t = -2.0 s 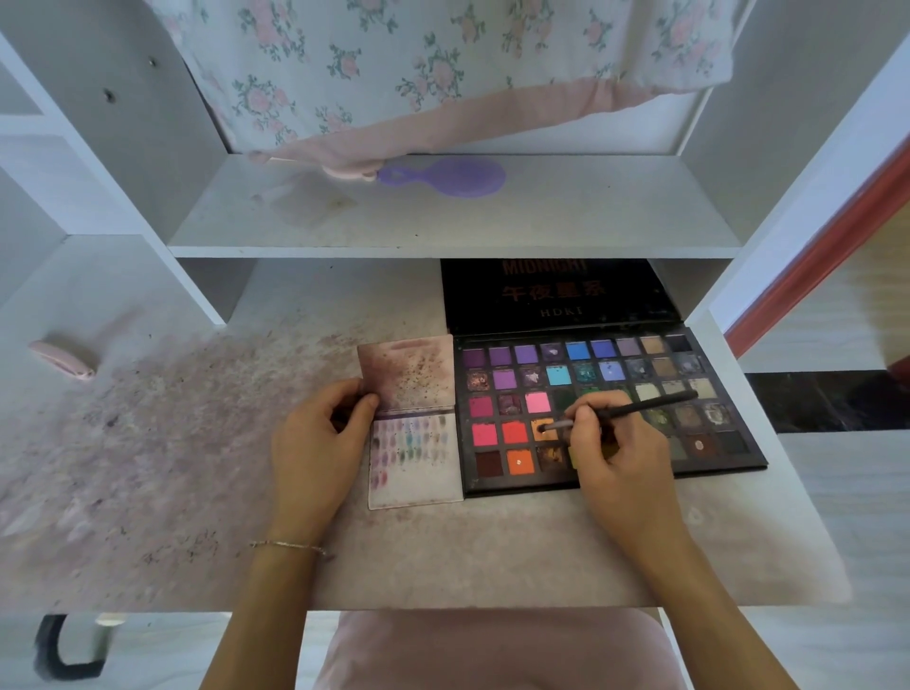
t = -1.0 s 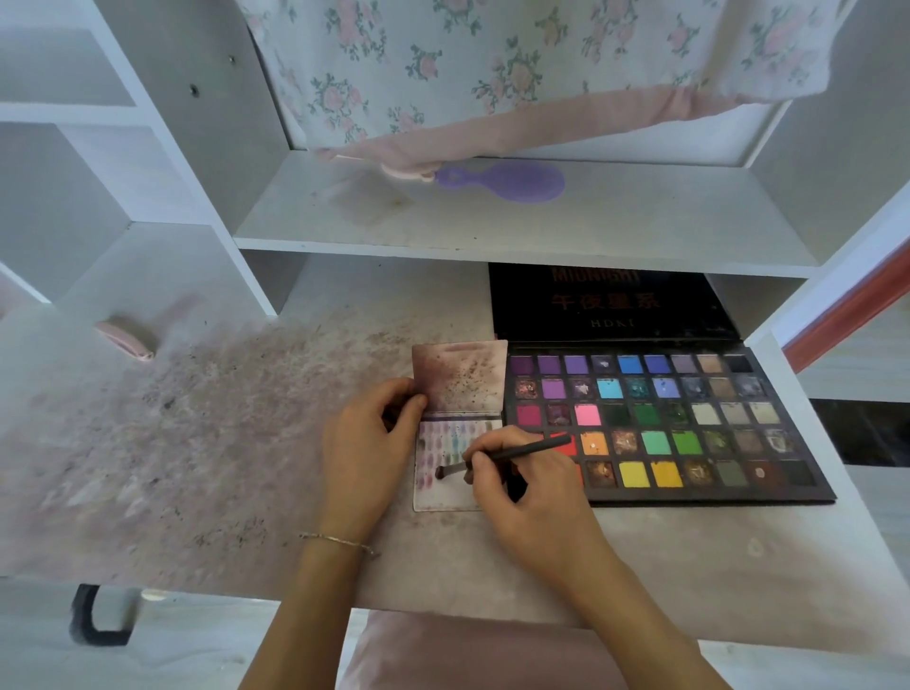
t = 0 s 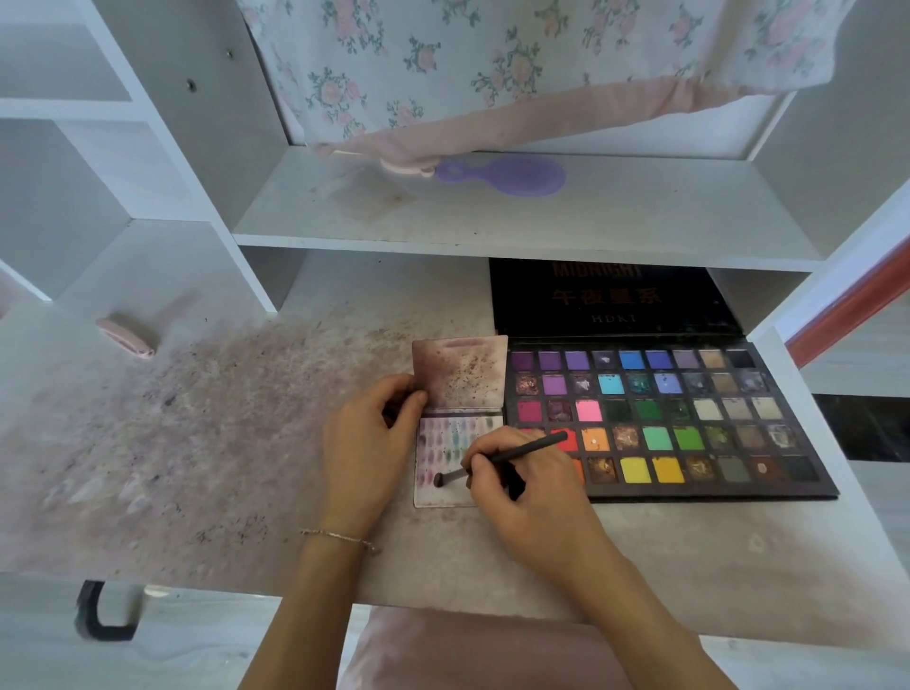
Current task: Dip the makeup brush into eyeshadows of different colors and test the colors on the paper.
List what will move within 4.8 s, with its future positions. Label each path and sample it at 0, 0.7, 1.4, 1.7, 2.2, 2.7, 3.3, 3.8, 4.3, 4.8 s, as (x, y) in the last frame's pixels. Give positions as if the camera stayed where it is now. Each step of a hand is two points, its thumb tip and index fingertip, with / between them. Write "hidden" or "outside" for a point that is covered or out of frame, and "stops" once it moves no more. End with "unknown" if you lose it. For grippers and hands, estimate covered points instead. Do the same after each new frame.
black makeup brush: (500, 457) (610, 440) (721, 437) (712, 436) (712, 437) (712, 438) (665, 445) (518, 453) stops
right hand: (469, 458)/(457, 464) (573, 421)/(547, 406) (663, 430)/(657, 431) (657, 431)/(653, 439) (654, 430)/(652, 433) (659, 431)/(653, 438) (615, 438)/(612, 438) (475, 456)/(477, 462) (472, 463)/(471, 466) (473, 464)/(472, 467)

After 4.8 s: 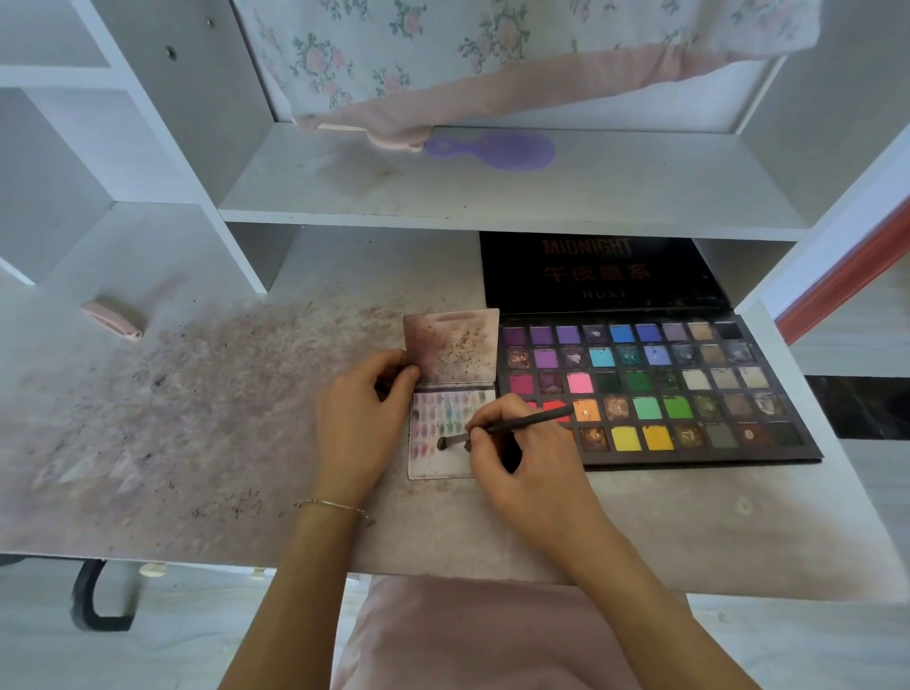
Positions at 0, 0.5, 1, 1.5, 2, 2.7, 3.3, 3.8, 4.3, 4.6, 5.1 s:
black makeup brush: (505, 425) (504, 430) (550, 416) (746, 405) (734, 406) (742, 407) (539, 418) (517, 423) (513, 429) stops
right hand: (466, 434)/(465, 436) (466, 436)/(462, 437) (503, 408)/(487, 393) (680, 389)/(675, 401) (676, 401)/(668, 407) (680, 396)/(675, 403) (492, 424)/(496, 424) (477, 431)/(474, 434) stops

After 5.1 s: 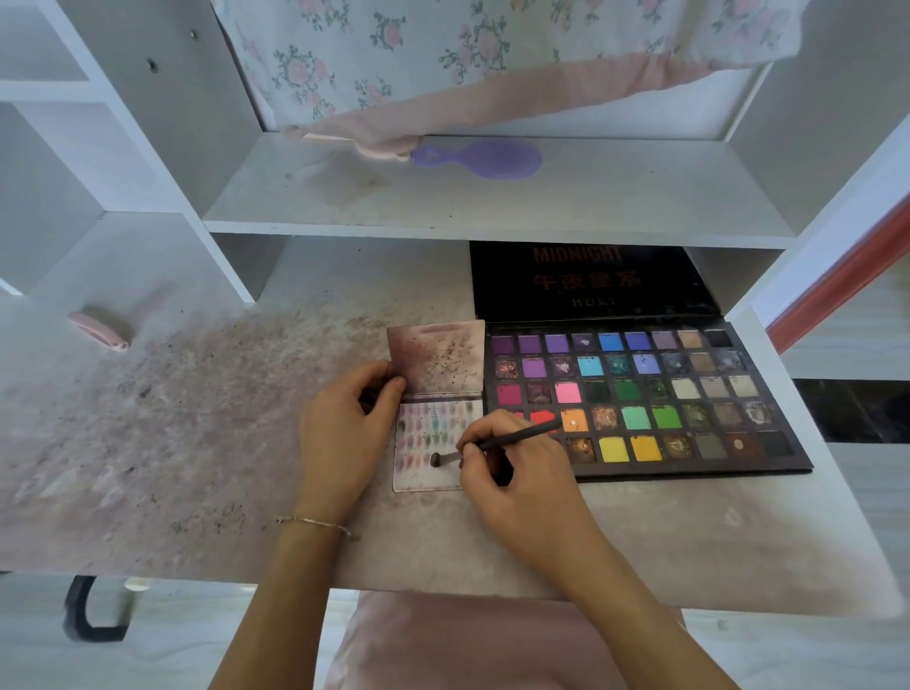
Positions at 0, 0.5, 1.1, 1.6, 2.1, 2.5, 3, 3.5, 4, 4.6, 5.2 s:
black makeup brush: (496, 441) (601, 440) (773, 440) (749, 440) (757, 449) (565, 439) (517, 443) (508, 446) (505, 448) (526, 442) (676, 444)
right hand: (459, 450)/(453, 451) (551, 431)/(535, 418) (711, 423)/(711, 417) (694, 428)/(693, 423) (686, 432)/(692, 424) (512, 438)/(516, 441) (471, 447)/(463, 444) (464, 452)/(457, 446) (465, 454)/(457, 451) (477, 450)/(468, 449) (608, 419)/(606, 410)

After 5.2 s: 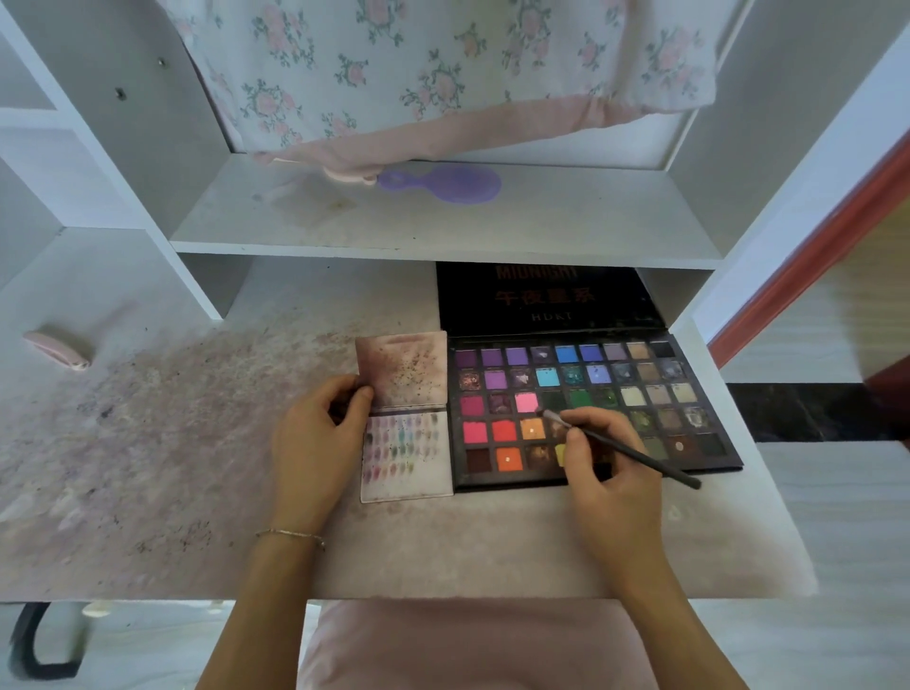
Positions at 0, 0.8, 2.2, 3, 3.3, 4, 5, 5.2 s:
black makeup brush: (620, 448) (714, 437) (618, 433) (482, 451) (482, 450) (481, 451) (692, 442) (740, 443)
right hand: (561, 427)/(558, 419) (661, 425)/(659, 420) (563, 429)/(570, 424) (444, 455)/(438, 455) (446, 453)/(440, 455) (446, 458)/(438, 457) (639, 422)/(636, 411) (697, 425)/(693, 415)

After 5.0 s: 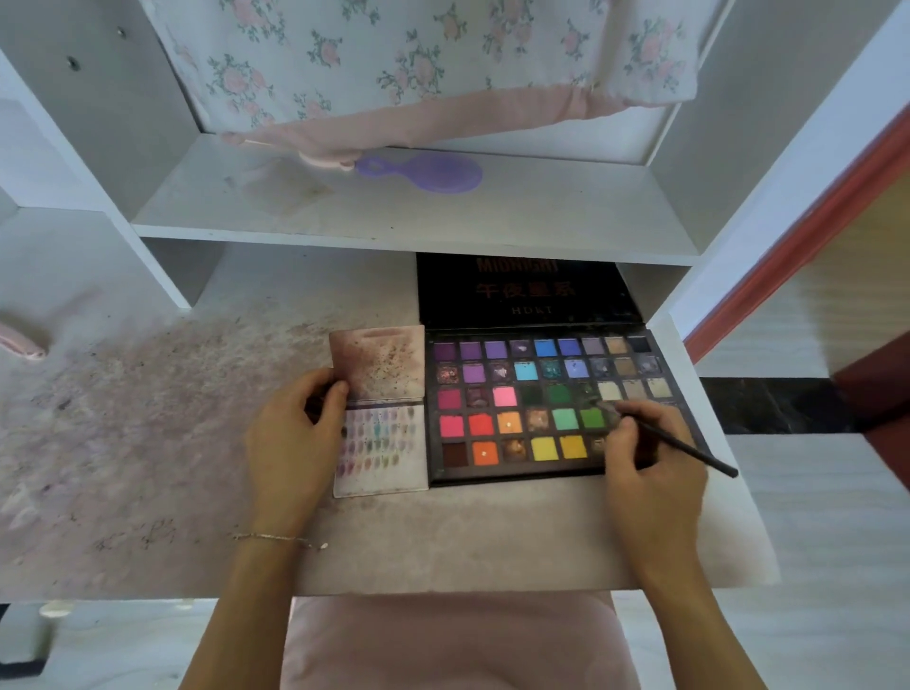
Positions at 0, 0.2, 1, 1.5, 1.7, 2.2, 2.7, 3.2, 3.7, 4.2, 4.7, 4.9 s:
black makeup brush: (665, 437) (711, 438) (710, 436) (604, 434) (533, 436) (471, 447) (467, 450) (465, 450) (637, 447) (727, 445) stops
right hand: (615, 417)/(611, 406) (671, 420)/(667, 410) (666, 420)/(664, 419) (560, 418)/(553, 412) (489, 428)/(477, 422) (430, 451)/(421, 453) (426, 453)/(420, 455) (425, 454)/(420, 460) (583, 424)/(579, 416) (698, 425)/(688, 411) (690, 424)/(679, 416) (687, 424)/(678, 416)

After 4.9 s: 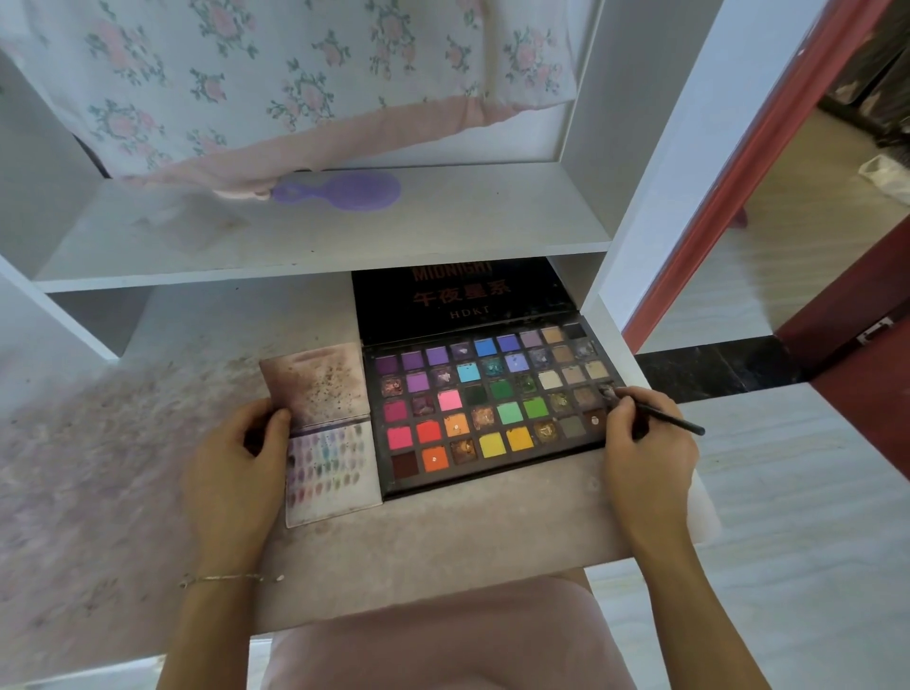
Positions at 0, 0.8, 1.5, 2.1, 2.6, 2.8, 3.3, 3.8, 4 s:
black makeup brush: (653, 411) (496, 423) (419, 452) (418, 454) (464, 437) (485, 448) (473, 445) (464, 459) (459, 460)
right hand: (621, 399)/(611, 393) (457, 423)/(447, 420) (382, 463)/(373, 466) (382, 465)/(373, 468) (419, 438)/(406, 439) (440, 448)/(427, 458) (428, 440)/(417, 445) (420, 463)/(402, 464) (416, 466)/(398, 466)

